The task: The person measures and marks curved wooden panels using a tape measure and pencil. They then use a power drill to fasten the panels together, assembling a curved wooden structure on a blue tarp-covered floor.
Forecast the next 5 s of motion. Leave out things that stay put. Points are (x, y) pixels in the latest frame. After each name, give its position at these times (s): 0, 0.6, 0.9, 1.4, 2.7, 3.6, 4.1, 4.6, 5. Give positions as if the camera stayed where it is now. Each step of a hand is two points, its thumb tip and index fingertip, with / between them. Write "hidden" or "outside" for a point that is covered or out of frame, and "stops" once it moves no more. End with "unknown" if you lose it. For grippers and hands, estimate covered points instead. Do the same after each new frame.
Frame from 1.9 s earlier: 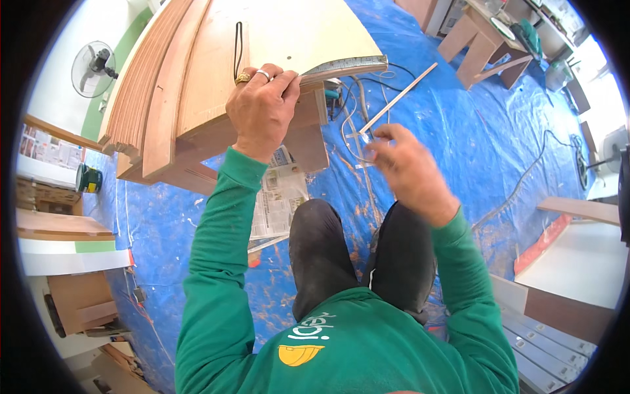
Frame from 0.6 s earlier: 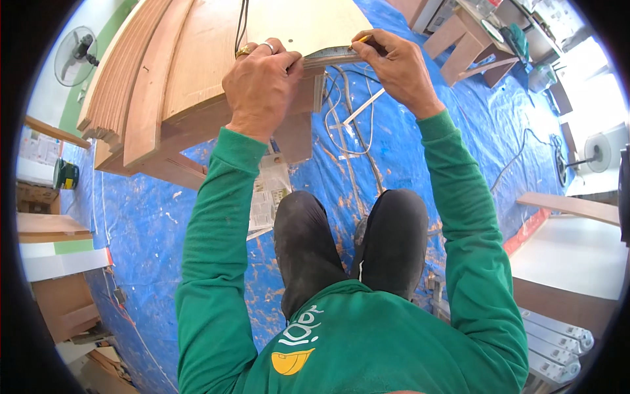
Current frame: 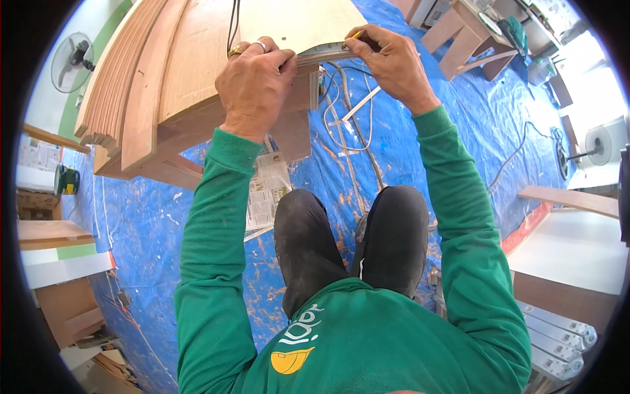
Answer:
yellow and black tape measure: (238, 51) (238, 53) (318, 53) (238, 51) (272, 72) (281, 285) outside stops
short yellow pencil: (355, 35) (356, 33) (356, 32) (355, 32) (345, 186) (401, 165) (358, 57) (364, 48) (354, 54)
left hand: (294, 58)/(288, 56) (293, 60)/(288, 57) (293, 60)/(288, 58) (293, 59)/(288, 56) (287, 62)/(285, 59) (273, 245)/(269, 247) (340, 379)/(336, 377) stops
right hand: (351, 41)/(353, 40) (351, 39)/(351, 39) (351, 39)/(352, 38) (352, 40)/(354, 38) (335, 182)/(333, 176) (384, 161)/(383, 158) (354, 62)/(351, 60) (365, 50)/(359, 49) (349, 55)/(347, 59)

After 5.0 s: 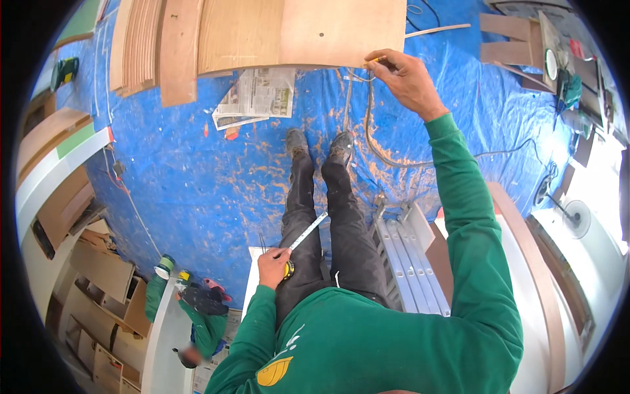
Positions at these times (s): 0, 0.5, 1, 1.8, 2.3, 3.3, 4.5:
yellow and black tape measure: (287, 269) (291, 268) (293, 268) (273, 257) (250, 211) outside hidden
short yellow pencil: (377, 60) (373, 62) (375, 61) (401, 185) hidden hidden hidden
left hand: (289, 252)/(286, 250) (292, 252)/(290, 250) (295, 250)/(293, 250) (273, 242)/(270, 240) (263, 191)/(260, 188) outside unknown
right hand: (371, 64)/(370, 58) (370, 67)/(368, 61) (370, 65)/(368, 60) (399, 190)/(404, 191) (412, 259)/(408, 263) (522, 41)/(519, 46) unknown

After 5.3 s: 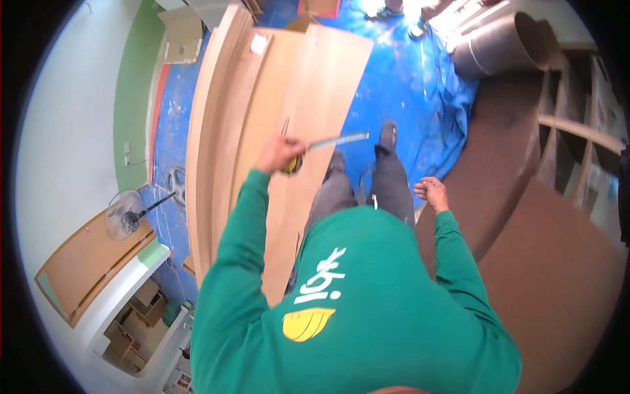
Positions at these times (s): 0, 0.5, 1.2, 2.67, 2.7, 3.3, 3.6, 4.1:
yellow and black tape measure: (291, 163) (295, 157) (316, 43) (324, 34) stops
short yellow pencil: hidden hidden (396, 58) hidden hidden (395, 49) (369, 42) (363, 42)
left hand: (304, 148)/(301, 151) (304, 142)/(304, 147) (334, 33)/(330, 34) (333, 31)/(331, 29) stops
right hand: (424, 181)/(420, 179) (379, 46)/(349, 52) (385, 50)/(387, 51) (381, 48)/(382, 52) (381, 48)/(383, 52) (386, 46)/(389, 45) (363, 42)/(366, 38) (358, 42)/(360, 37)

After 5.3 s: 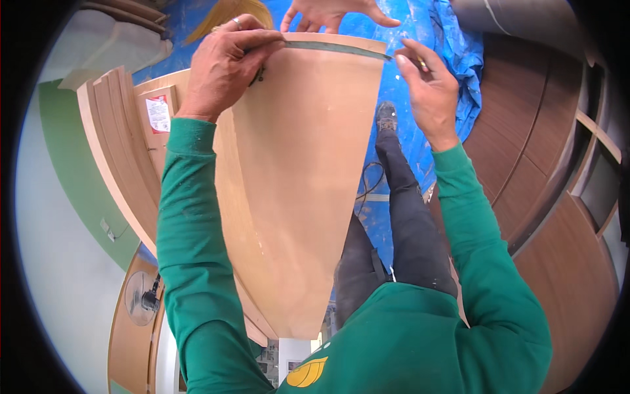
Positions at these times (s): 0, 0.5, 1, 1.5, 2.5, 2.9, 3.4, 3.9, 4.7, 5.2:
yellow and black tape measure: (258, 69) (259, 59) (259, 45) (258, 46) (262, 44) (261, 45) stops
short yellow pencil: (420, 62) (413, 50) (420, 49) (360, 47) (351, 45) (350, 46) (349, 44) (361, 49) (371, 45) (351, 43)
left hand: (273, 46)/(275, 35) (280, 38)/(275, 29) (282, 34)/(275, 29) (281, 34)/(273, 28) (283, 34)/(275, 29) (278, 36)/(273, 31) (282, 34)/(275, 29) (282, 34)/(275, 28) stops
right hand: (405, 56)/(404, 43) (387, 44)/(390, 35) (403, 48)/(406, 35) (349, 50)/(354, 42) (340, 50)/(347, 45) (340, 50)/(347, 45) (341, 48)/(347, 43) (348, 50)/(356, 45) (362, 47)/(368, 42) (340, 49)/(346, 41)

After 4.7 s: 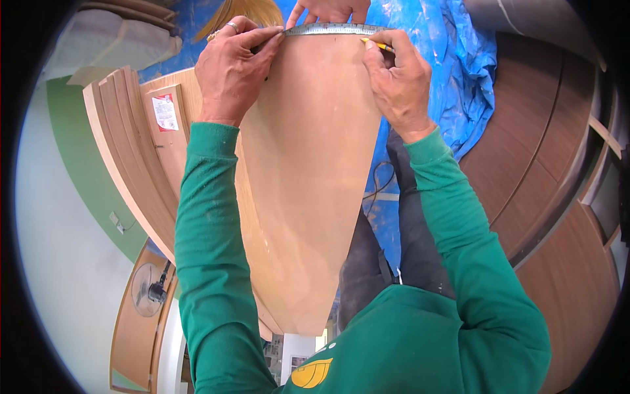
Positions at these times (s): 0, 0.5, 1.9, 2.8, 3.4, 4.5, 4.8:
yellow and black tape measure: (258, 48) (262, 48) (263, 64) (259, 56) stops
short yellow pencil: (379, 45) (359, 44) (426, 55) (415, 54) stops
right hand: (370, 48)/(376, 42) (347, 49)/(353, 42) (403, 38)/(403, 32) (391, 37)/(393, 31) stops

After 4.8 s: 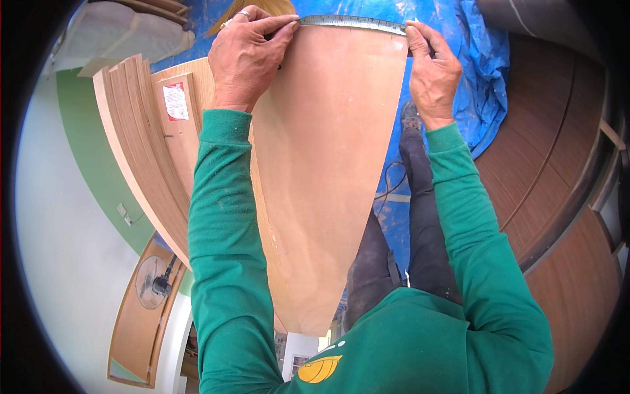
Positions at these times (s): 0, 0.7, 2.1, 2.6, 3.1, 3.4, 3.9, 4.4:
yellow and black tape measure: (274, 45) (274, 45) (272, 43) (269, 62) (267, 72) (265, 71) (275, 110) (321, 238)
short yellow pencil: (431, 49) (430, 48) (427, 49) (426, 49) (430, 58) (432, 63) (436, 71) (399, 49)
left hand: (296, 23)/(292, 15) (298, 23)/(291, 15) (292, 24)/(284, 16) (293, 33)/(283, 28) (299, 38)/(274, 41) (298, 34)/(271, 40) (302, 82)/(290, 86) (328, 228)/(323, 232)
right hand: (407, 31)/(409, 25) (406, 30)/(411, 24) (404, 29)/(407, 24) (408, 33)/(404, 35) (405, 44)/(404, 53) (405, 46)/(404, 54) (420, 59)/(419, 58) (384, 46)/(384, 40)

